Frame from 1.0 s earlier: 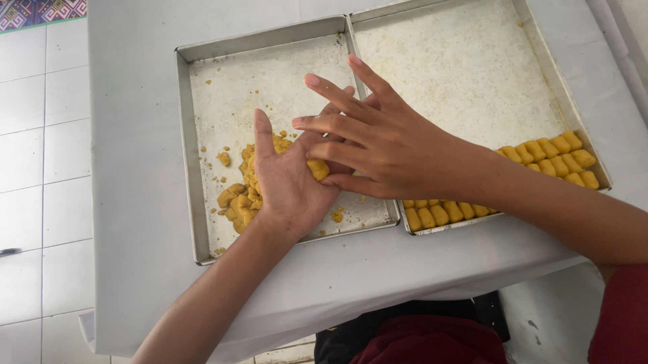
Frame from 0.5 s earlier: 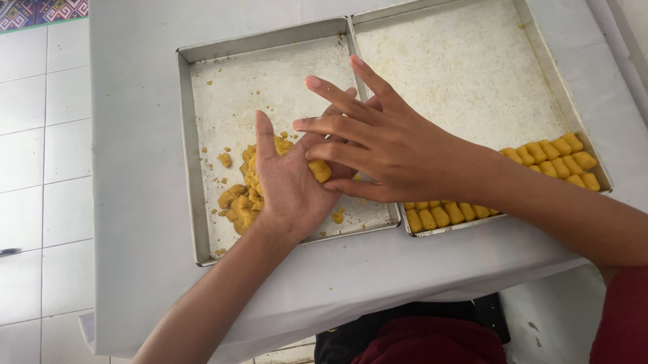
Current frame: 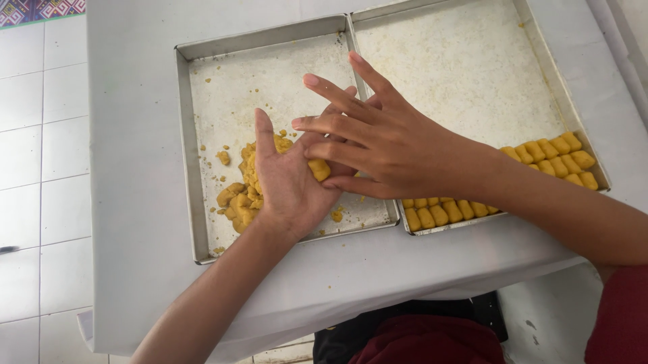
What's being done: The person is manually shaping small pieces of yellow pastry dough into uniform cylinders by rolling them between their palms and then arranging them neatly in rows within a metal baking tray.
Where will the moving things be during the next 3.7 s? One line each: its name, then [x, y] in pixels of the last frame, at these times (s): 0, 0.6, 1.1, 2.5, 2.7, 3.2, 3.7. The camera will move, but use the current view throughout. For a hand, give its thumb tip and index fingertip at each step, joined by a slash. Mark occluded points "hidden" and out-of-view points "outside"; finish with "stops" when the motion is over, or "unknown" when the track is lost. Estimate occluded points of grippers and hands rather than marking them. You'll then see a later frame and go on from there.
small yellow dough cylinder: [319, 169] [411, 125] [463, 148] [454, 148] [454, 149] [453, 151] hidden
left hand: [252, 112]/[349, 103] [251, 109]/[350, 91] [253, 110]/[352, 90] [257, 110]/[354, 91] [259, 111]/[356, 92] [227, 101]/[324, 68] [185, 94]/[283, 52]
right hand: [330, 191]/[319, 154] [423, 151]/[414, 114] [465, 165]/[473, 141] [457, 162]/[458, 139] [454, 155]/[457, 139] [456, 152]/[454, 136] [341, 186]/[329, 129]

